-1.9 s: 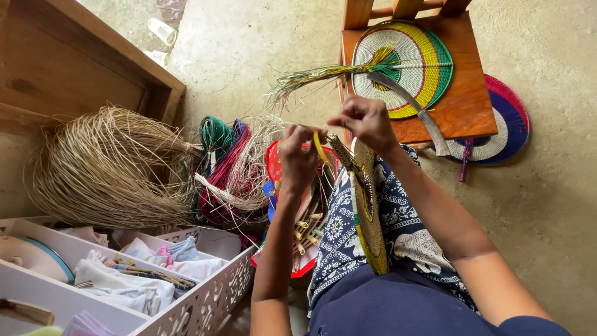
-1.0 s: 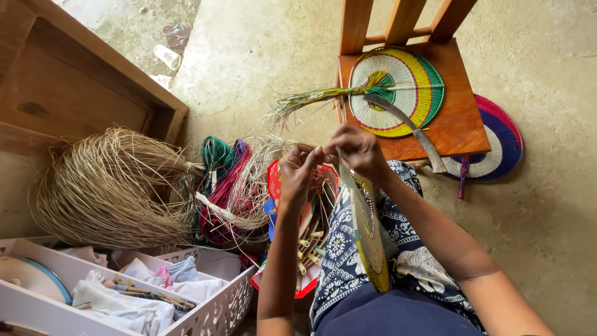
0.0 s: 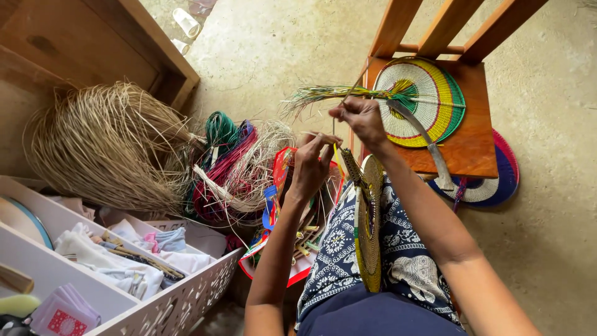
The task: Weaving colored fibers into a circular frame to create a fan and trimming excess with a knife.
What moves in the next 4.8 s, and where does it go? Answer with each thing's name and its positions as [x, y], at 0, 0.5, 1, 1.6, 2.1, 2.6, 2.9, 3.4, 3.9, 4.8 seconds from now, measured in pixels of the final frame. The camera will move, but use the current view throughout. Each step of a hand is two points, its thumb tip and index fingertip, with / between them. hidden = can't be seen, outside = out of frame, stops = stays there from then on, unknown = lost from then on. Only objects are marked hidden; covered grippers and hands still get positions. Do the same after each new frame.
pale fiber strand: [334, 123] [336, 143] [321, 138] [325, 143] [328, 142] [370, 129] [332, 139] [318, 135] [322, 132] [339, 135]
yellow fiber strip: [337, 154] [312, 147] hidden hidden [333, 164] [311, 155] [322, 159] [324, 159] [321, 150] [320, 174]
left hand: [338, 142]/[339, 145] [333, 139]/[330, 142] [331, 142]/[327, 145] [327, 139]/[325, 142] [332, 143]/[333, 145] [331, 139]/[331, 141] [333, 139]/[332, 141] [338, 137]/[337, 139] [334, 137]/[337, 139] [341, 134]/[340, 133]
right hand: [328, 111]/[332, 115] [335, 134]/[335, 134] [333, 158]/[332, 152] [340, 149]/[335, 147] [330, 118]/[336, 125] [331, 128]/[333, 126] [334, 122]/[341, 123] [322, 117]/[325, 119] [330, 140]/[330, 134] [340, 172]/[340, 168]

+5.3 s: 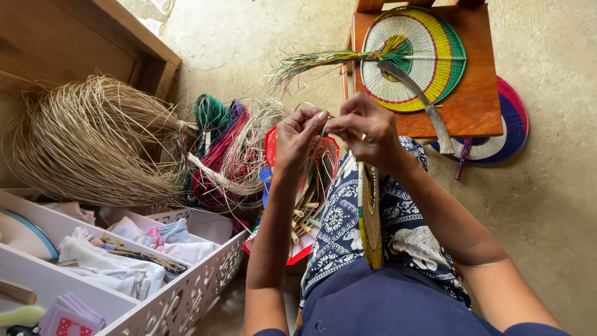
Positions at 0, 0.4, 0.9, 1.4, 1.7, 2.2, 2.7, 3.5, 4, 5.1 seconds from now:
yellow-rimmed woven fan with wrapped handle: [370, 207] [370, 208] [367, 200] [363, 198] [362, 200] [361, 198] [361, 196] [371, 206] [376, 210] [380, 218]
pale fiber strand: [319, 140] [321, 150] [324, 108] [318, 109] [323, 115] [310, 93] [316, 104] [317, 109] [316, 132] [339, 134]
left hand: [323, 116]/[322, 115] [324, 112]/[323, 114] [331, 113]/[328, 113] [319, 108]/[321, 114] [315, 111]/[314, 112] [308, 106]/[311, 110] [306, 102]/[309, 104] [315, 108]/[309, 119] [327, 117]/[323, 116] [341, 136]/[336, 141]
right hand: [330, 127]/[327, 127] [327, 127]/[325, 128] [328, 92]/[330, 97] [329, 97]/[338, 99] [327, 115]/[320, 117] [316, 91]/[324, 87] [309, 99]/[311, 96] [317, 114]/[320, 121] [321, 114]/[325, 126] [341, 162]/[350, 146]

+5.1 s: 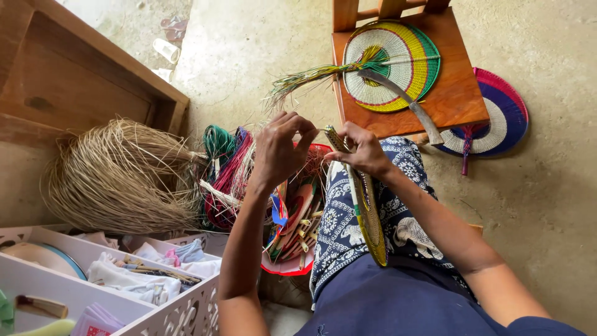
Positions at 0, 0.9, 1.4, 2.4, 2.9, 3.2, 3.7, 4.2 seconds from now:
yellow-rimmed woven fan with wrapped handle: [366, 203] [427, 160] [408, 225] [374, 203] [375, 200] [383, 202] [383, 202] [377, 209]
pale fiber strand: [317, 131] [390, 202] [398, 191] [433, 198] [463, 185] [444, 185] [432, 170] [416, 156]
left hand: [316, 131]/[312, 135] [381, 202]/[378, 205] [401, 207]/[401, 203] [397, 187]/[385, 181] [413, 189]/[408, 176] [432, 192]/[422, 179] [431, 190]/[423, 176] [394, 173]/[392, 164]
right hand: [325, 157]/[332, 143] [391, 182]/[390, 172] [396, 196]/[385, 187] [390, 193]/[382, 183] [480, 171]/[475, 154] [469, 204]/[450, 172] [435, 169]/[429, 169] [470, 112]/[453, 120]

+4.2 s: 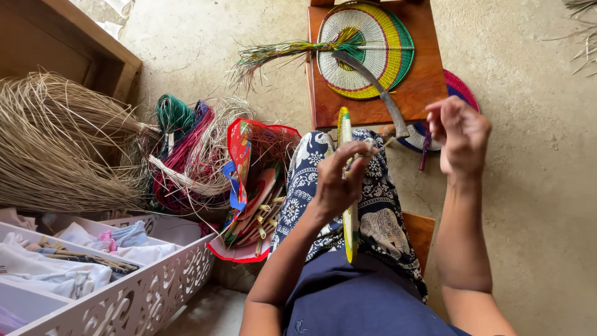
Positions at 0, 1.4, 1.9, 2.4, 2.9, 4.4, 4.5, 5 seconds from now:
yellow-rimmed woven fan with wrapped handle: [348, 191] [317, 143] [342, 167] [342, 178] [339, 206] [334, 176] stops
curved knife: [378, 86] [407, 95] [404, 135] [392, 159] [273, 155] [400, 146] [397, 154] [399, 129]
pale fiber strand: [390, 140] [315, 103] [391, 139] [377, 153] [383, 157] [417, 121] [408, 116] [400, 109]
left hand: [368, 155]/[368, 145] [299, 104]/[299, 102] [341, 110]/[343, 114] [343, 117]/[346, 121] [341, 126]/[358, 121] [358, 118]/[362, 116] [350, 115]/[353, 112] [354, 119]/[363, 117]
right hand: [448, 100]/[429, 107] [404, 92]/[401, 93] [432, 157]/[399, 153] [397, 157]/[392, 184] [264, 182]/[289, 154] [398, 159]/[389, 183] [396, 164]/[390, 191] [377, 153]/[387, 162]

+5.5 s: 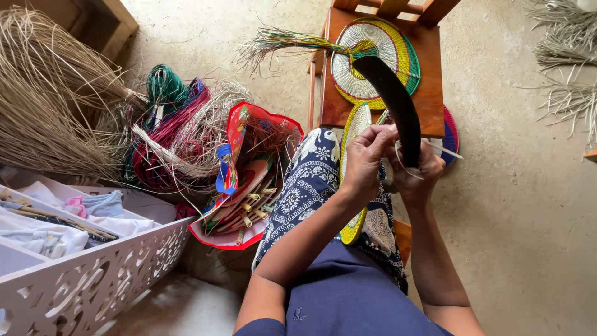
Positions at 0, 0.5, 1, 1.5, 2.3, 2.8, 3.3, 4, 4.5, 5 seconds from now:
yellow-rimmed woven fan with wrapped handle: [353, 172] [357, 179] [352, 188] [354, 202] [356, 151] [358, 138] [363, 151] [377, 196] [372, 205] [378, 211]
curved knife: [409, 131] [403, 138] [396, 157] [302, 129] [411, 114] [382, 93] [387, 88] [405, 97] stops
pale fiber strand: [438, 147] [432, 156] [418, 140] [406, 131] [366, 107] [367, 119] [372, 111] [394, 136] [404, 168] [400, 175]
left hand: [396, 127]/[395, 130] [395, 132]/[394, 137] [382, 115]/[383, 122] [368, 113]/[379, 117] [364, 111]/[364, 113] [358, 110]/[355, 116] [369, 106]/[370, 111] [373, 119]/[373, 121] [367, 141]/[367, 142] [376, 141]/[374, 143]
right hand: [388, 143]/[400, 155] [393, 141]/[403, 167] [391, 167]/[388, 199] [303, 148]/[323, 131] [414, 106]/[410, 112] [379, 89]/[379, 97] [392, 116]/[382, 119] [414, 136]/[407, 136] [402, 152]/[396, 147] [394, 151]/[394, 139]

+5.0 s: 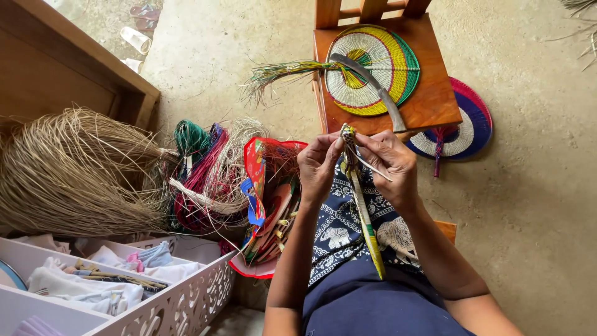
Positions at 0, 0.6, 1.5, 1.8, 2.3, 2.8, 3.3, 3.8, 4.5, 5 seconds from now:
yellow-rimmed woven fan with wrapped handle: [361, 207] [387, 209] [374, 207] [371, 207] [368, 206] [367, 206] [366, 206] [367, 206] [369, 205] [373, 205]
pale fiber strand: [373, 168] [402, 169] [352, 130] [354, 123] [340, 116] [342, 109] [356, 101] [360, 99] [370, 104] [373, 107]
left hand: [344, 142]/[344, 143] [385, 140]/[382, 139] [346, 136]/[349, 140] [359, 153]/[364, 141] [355, 147]/[355, 144] [354, 144]/[353, 141] [346, 118]/[344, 118] [350, 120]/[348, 119] [367, 126]/[367, 125] [374, 127]/[373, 121]
right hand: [358, 147]/[354, 137] [401, 142]/[394, 135] [360, 167]/[360, 162] [362, 154]/[361, 152] [357, 152]/[357, 150] [356, 151]/[356, 149] [364, 142]/[367, 138] [368, 142]/[370, 139] [373, 150]/[377, 141] [373, 141]/[383, 142]

